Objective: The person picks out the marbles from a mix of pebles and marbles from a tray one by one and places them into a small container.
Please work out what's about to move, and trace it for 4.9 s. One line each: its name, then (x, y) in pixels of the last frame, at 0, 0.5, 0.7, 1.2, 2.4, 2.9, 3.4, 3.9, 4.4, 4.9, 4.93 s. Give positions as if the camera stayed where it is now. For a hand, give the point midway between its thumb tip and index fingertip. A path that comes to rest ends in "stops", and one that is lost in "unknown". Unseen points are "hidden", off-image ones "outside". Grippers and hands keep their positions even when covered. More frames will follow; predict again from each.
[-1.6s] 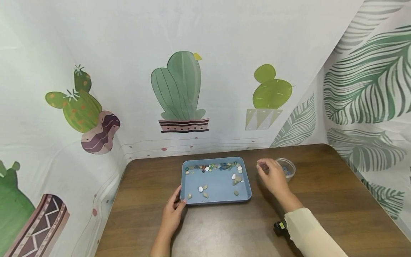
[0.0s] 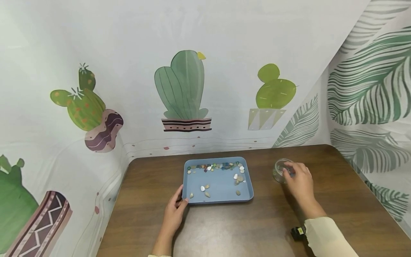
right hand: (288, 168) (285, 168) (284, 168) (278, 167) (258, 169) (249, 169) (243, 168) (241, 166) stops

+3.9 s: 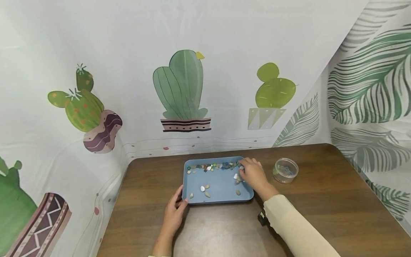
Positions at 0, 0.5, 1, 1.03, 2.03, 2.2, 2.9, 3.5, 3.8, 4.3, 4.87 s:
teal glass marble: hidden hidden hidden hidden (238, 166) (238, 165) (242, 164) (252, 164) (260, 165) (274, 166) (284, 167)
right hand: (241, 166) (240, 166) (240, 165) (240, 165) (240, 167) (240, 166) (243, 164) (254, 165) (261, 165) (276, 167) (287, 168)

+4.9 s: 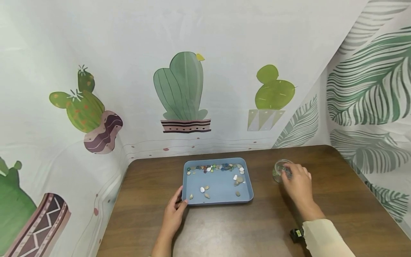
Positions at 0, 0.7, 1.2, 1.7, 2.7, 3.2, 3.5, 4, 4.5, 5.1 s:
right hand: (286, 169) (287, 169) (282, 168) (276, 169) (253, 170) (243, 172) (240, 171) (235, 170) stops

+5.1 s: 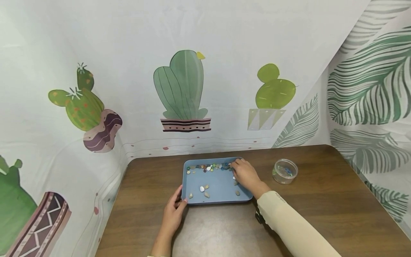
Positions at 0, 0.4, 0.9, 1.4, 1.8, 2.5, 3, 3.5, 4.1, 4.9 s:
green glass marble: (231, 166) (231, 166) (233, 167) (237, 167) (245, 166) (260, 166) (275, 167) (286, 169) (286, 169) hidden
right hand: (234, 169) (234, 170) (234, 169) (238, 167) (246, 166) (262, 167) (278, 168) (289, 169) (289, 169) (284, 169)

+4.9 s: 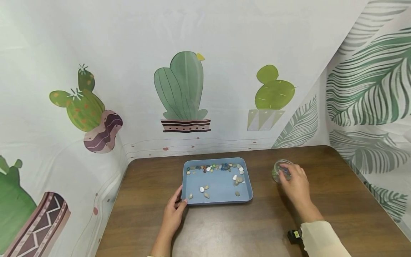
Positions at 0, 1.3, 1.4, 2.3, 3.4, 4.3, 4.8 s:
right hand: (283, 169) (249, 173) (246, 173) (228, 173) (222, 171) (222, 173) (226, 171)

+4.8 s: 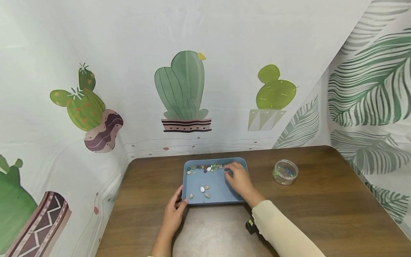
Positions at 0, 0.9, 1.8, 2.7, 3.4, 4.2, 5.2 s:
blue glass marble: (228, 171) (244, 170) (270, 171) (286, 170) (287, 171) hidden hidden
right hand: (226, 171) (244, 170) (271, 171) (289, 171) (290, 170) (286, 170) (268, 170)

